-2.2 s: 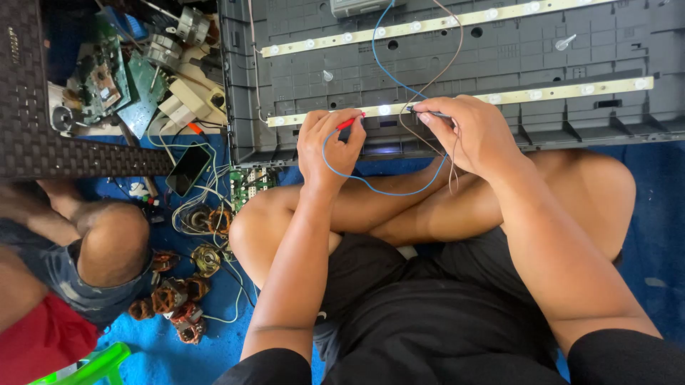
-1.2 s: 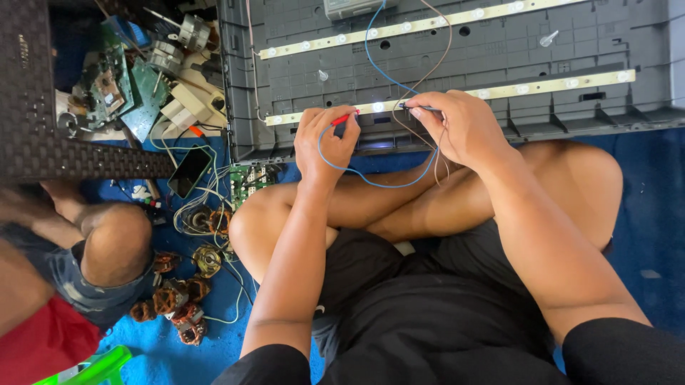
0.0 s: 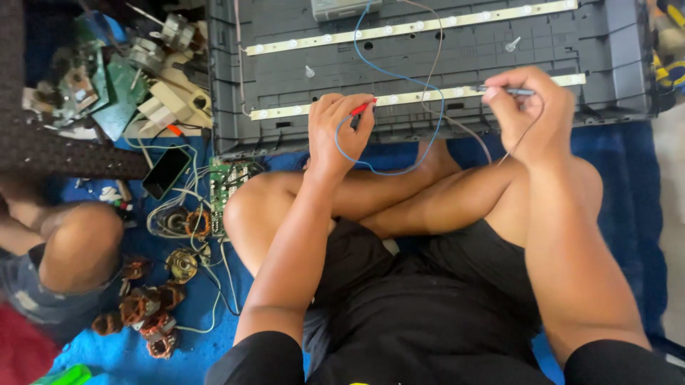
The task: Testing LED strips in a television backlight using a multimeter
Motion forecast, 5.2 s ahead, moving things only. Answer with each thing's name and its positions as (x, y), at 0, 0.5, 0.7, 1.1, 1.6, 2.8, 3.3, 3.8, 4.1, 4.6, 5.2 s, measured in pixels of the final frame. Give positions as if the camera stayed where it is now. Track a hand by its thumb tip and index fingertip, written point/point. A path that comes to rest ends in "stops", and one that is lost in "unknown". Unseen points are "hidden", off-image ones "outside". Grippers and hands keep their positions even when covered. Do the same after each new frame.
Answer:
red multimeter probe: (362, 108) (357, 101) (357, 101) (361, 101) (360, 103) (368, 104) (401, 103) (403, 104) (402, 103) (413, 102) (440, 95)
black multimeter probe: (510, 91) (421, 105) (431, 93) (436, 99) (433, 97) (489, 99) (483, 99) (480, 100) (478, 98) (490, 94) (521, 86)
left hand: (367, 105)/(371, 103) (364, 95)/(367, 91) (365, 95)/(367, 91) (367, 96)/(371, 93) (365, 98)/(369, 97) (374, 102)/(378, 101) (408, 103)/(411, 100) (410, 103)/(412, 100) (408, 104)/(412, 100) (421, 101)/(423, 96) (450, 94)/(451, 87)
right hand: (489, 89)/(488, 84) (412, 106)/(406, 100) (425, 95)/(418, 90) (426, 99)/(422, 95) (425, 100)/(422, 96) (477, 101)/(475, 94) (475, 104)/(476, 94) (471, 103)/(469, 96) (472, 104)/(469, 96) (483, 98)/(481, 91) (509, 85)/(506, 81)

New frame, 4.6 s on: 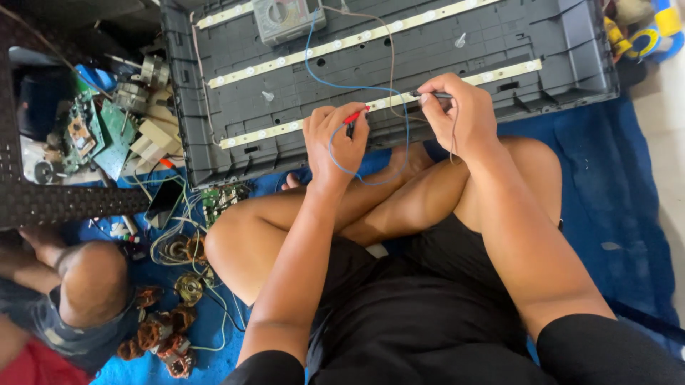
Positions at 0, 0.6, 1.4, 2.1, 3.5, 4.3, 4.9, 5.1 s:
red multimeter probe: (355, 115) (383, 104) (383, 104) (380, 105) (404, 69) (412, 80) stops
black multimeter probe: (435, 95) (464, 83) (462, 83) (456, 83) (508, 87) (504, 76) stops
left hand: (364, 114)/(364, 109) (393, 102)/(392, 95) (393, 99)/(392, 95) (389, 103)/(387, 98) (416, 68)/(419, 59) (420, 77)/(419, 76) stops
right hand: (428, 101)/(425, 94) (452, 84)/(448, 80) (453, 86)/(448, 84) (449, 85)/(450, 84) (490, 83)/(488, 80) (494, 69)/(490, 71) (490, 72)/(488, 71) (487, 72)/(487, 72)

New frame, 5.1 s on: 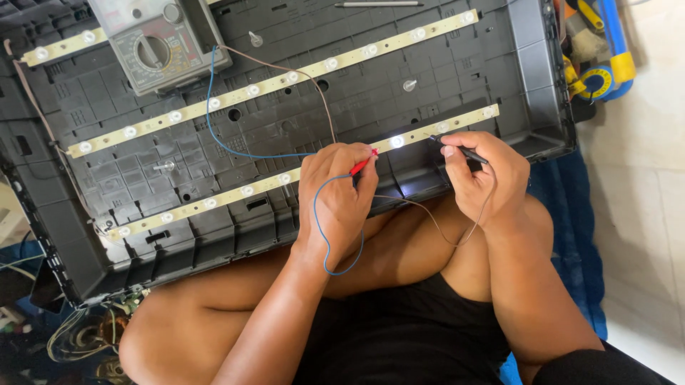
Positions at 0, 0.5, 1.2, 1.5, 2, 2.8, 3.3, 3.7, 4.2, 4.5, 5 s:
red multimeter probe: (361, 165) (364, 166) (407, 169) (411, 157) (418, 158) (424, 161) (423, 162) (423, 160) (471, 149) (470, 142) (468, 139)
black multimeter probe: (463, 151) (498, 156) (519, 143) (511, 141) (513, 140) (547, 133) (540, 131) stops
left hand: (372, 157)/(367, 158) (372, 158)/(370, 160) (419, 166)/(415, 163) (422, 156)/(418, 150) (433, 159)/(428, 153) (434, 160)/(432, 155) (434, 159)/(432, 156) (434, 159)/(431, 156) (484, 150)/(483, 145) (479, 140)/(481, 135) (476, 141)/(477, 134)
right hand: (447, 142)/(446, 142) (482, 140)/(474, 142) (505, 136)/(502, 135) (500, 136)/(495, 136) (501, 135)/(495, 135) (537, 124)/(535, 124) (524, 126)/(526, 125) stops

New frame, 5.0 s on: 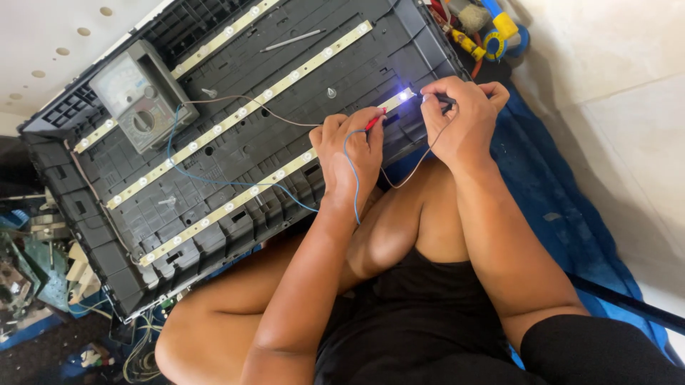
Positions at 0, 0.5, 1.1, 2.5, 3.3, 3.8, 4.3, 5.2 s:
red multimeter probe: (374, 121) (365, 127) (270, 194) (317, 46) (319, 47) (319, 48) (288, 52) (285, 75)
black multimeter probe: (440, 97) (436, 99) (439, 104) (392, 10) (390, 9) (389, 11) stops
left hand: (382, 120)/(379, 115) (373, 127)/(372, 121) (278, 193)/(277, 186) (329, 45)/(326, 33) (328, 46)/(329, 38) (328, 47)/(328, 41) (293, 51)/(293, 46) (290, 74)/(296, 68)
right hand: (429, 98)/(426, 97) (429, 97)/(426, 97) (429, 100)/(424, 102) (381, 15)/(376, 11) (381, 13)/(376, 10) (381, 13)/(376, 14) stops

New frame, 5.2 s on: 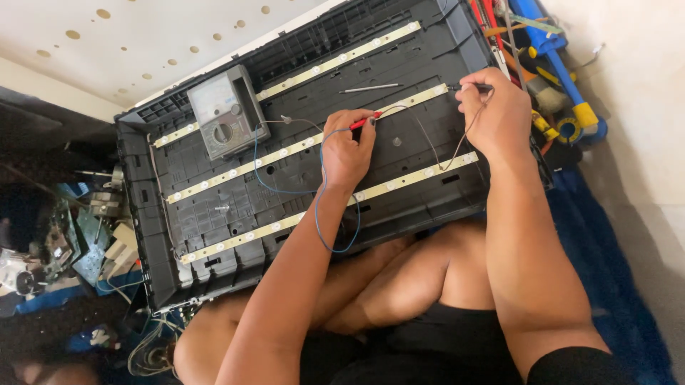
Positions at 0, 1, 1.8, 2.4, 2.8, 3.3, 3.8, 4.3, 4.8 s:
red multimeter probe: (363, 121) (364, 121) (363, 120) (364, 120) (340, 123) (323, 130) stops
black multimeter probe: (473, 87) (450, 96) (450, 96) (447, 97) (440, 100) (444, 99) (445, 98) (445, 98) (410, 111)
left hand: (368, 122)/(375, 116) (372, 120)/(372, 117) (371, 120)/(372, 116) (371, 120)/(373, 116) (345, 121)/(347, 120) (328, 128)/(330, 126) (336, 129)/(335, 128) stops
right hand: (471, 85)/(463, 86) (444, 98)/(438, 91) (443, 96)/(439, 93) (439, 100)/(437, 97) (436, 101)/(436, 100) (442, 97)/(436, 95) (441, 99)/(438, 99) (440, 99)/(438, 99) (407, 110)/(401, 109)

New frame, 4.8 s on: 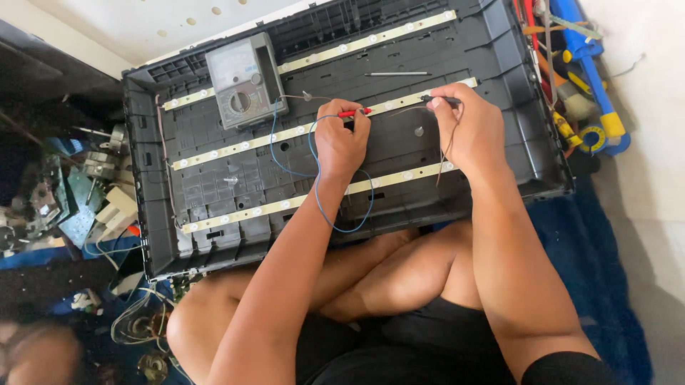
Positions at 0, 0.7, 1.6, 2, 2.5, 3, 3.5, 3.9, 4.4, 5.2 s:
red multimeter probe: (352, 112) (353, 113) (352, 114) (340, 114) (309, 130) (303, 134) (320, 131) stops
black multimeter probe: (442, 101) (439, 102) (436, 107) (433, 106) (430, 107) (350, 145) (339, 176) (384, 112) stops
left hand: (360, 114)/(360, 112) (360, 114)/(361, 113) (360, 114)/(361, 112) (346, 113)/(347, 111) (317, 133)/(316, 127) (305, 138)/(310, 122) (323, 133)/(327, 118) stops
right hand: (439, 100)/(433, 97) (436, 103)/(428, 99) (432, 110)/(428, 106) (433, 109)/(429, 107) (423, 110)/(419, 105) (343, 151)/(337, 142) (330, 185)/(324, 186) (379, 116)/(375, 107) stops

